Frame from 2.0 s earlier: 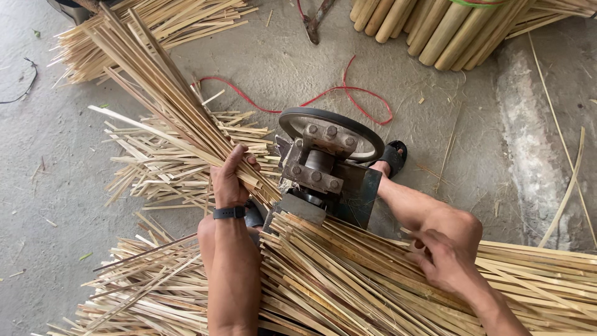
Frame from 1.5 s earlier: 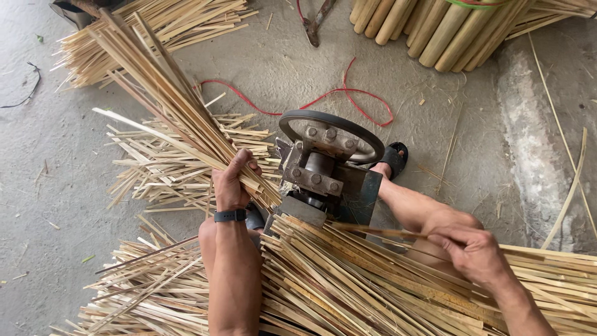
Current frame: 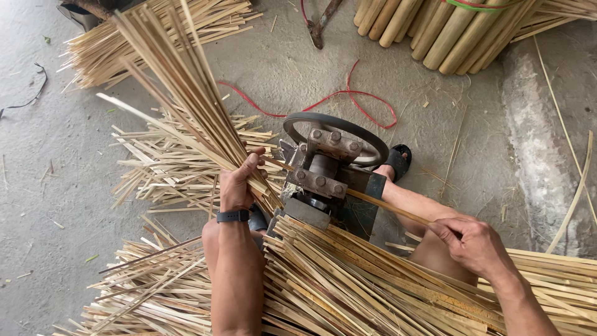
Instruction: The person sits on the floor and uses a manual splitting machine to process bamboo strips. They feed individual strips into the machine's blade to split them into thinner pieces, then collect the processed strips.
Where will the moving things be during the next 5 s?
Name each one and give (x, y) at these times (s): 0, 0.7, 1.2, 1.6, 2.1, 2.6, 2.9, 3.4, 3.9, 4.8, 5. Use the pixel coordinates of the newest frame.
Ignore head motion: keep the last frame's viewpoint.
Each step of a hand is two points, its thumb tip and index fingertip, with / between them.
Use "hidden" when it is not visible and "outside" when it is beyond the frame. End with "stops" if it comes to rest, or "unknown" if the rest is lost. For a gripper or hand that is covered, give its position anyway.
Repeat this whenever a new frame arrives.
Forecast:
bunch of thin split bamboo strips: (198, 105) (183, 109) (195, 74) (164, 156) (182, 116) (88, 124) (58, 239) (142, 316) (136, 329) hidden hidden
large bundle of long bamboo strips: (368, 285) (368, 285) (368, 285) (368, 285) (368, 285) (368, 285) (368, 285) (368, 285) (360, 284) (368, 305) (371, 296)
single bamboo strip: (378, 203) (179, 126) hidden hidden hidden hidden hidden hidden hidden hidden hidden
single bamboo strip: hidden (420, 226) (392, 212) (383, 210) (328, 188) hidden hidden hidden hidden hidden hidden
left hand: (253, 156)/(245, 143) (249, 151)/(251, 148) (256, 135)/(251, 130) (207, 159)/(210, 156) (243, 163)/(235, 153) (172, 159)/(178, 159) (136, 253)/(126, 264) (170, 291)/(123, 327) (274, 321)/(274, 323) (288, 312)/(317, 282) (298, 301)/(320, 278)
right hand: (434, 229)/(434, 226) (464, 241)/(462, 238) (447, 232)/(449, 228) (443, 234)/(443, 228) (402, 228)/(409, 220) (390, 270)/(393, 263) (392, 265)/(393, 259) (395, 258)/(396, 254) (376, 276)/(386, 243) (364, 334)/(349, 277) (366, 316)/(346, 268)

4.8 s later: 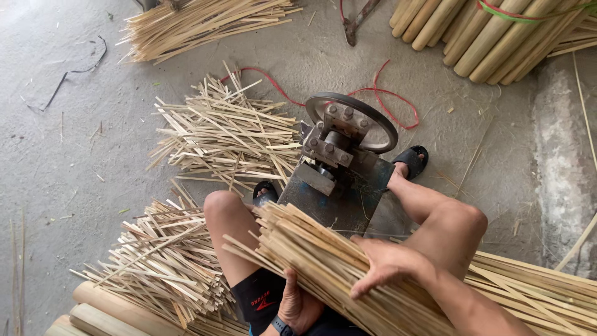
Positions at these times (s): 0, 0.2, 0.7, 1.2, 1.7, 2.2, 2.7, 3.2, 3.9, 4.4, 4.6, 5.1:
large bundle of long bamboo strips: (364, 280) (368, 273) (362, 261) (379, 268) (383, 279) (383, 275) stops
single bamboo strip: hidden hidden hidden hidden hidden hidden (419, 226) (363, 187) (189, 99) (240, 93) (240, 91) (223, 77)
single bamboo strip: hidden hidden hidden hidden hidden hidden hidden hidden hidden (405, 214) (401, 208) (263, 131)
left hand: (288, 271)/(319, 254) (298, 264)/(323, 252) (318, 245)/(346, 244) (275, 252)/(311, 265) (269, 189)/(258, 179) (273, 198)/(278, 193) (269, 189)/(267, 175) (273, 171)/(263, 162) (247, 126)/(256, 122) (269, 135)/(273, 136) (272, 131)/(276, 133) (258, 122)/(270, 125)
right hand: (355, 299)/(349, 252) (359, 282)/(348, 245) (380, 301)/(375, 227) (383, 240)/(394, 221) (399, 234)/(399, 230) (400, 249)/(396, 240) (386, 226)/(387, 221) (379, 201)/(378, 195) (426, 238)/(426, 232) (450, 241)/(452, 237) (449, 238)/(451, 233) (404, 240)/(408, 234)

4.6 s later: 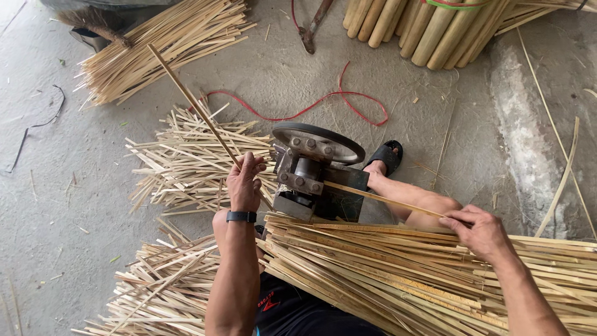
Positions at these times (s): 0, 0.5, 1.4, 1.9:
single bamboo strip: (205, 121) (185, 112) (204, 130) (227, 131)
single bamboo strip: (392, 202) (237, 157) (208, 135) (230, 135)
single bamboo strip: hidden hidden (407, 228) (355, 195)
left hand: (247, 155)/(252, 154) (231, 149)/(244, 149) (227, 153)/(239, 152) (253, 152)/(257, 152)
right hand: (443, 224)/(444, 218) (400, 236)/(402, 228) (437, 233)/(437, 228) (396, 217)/(399, 210)

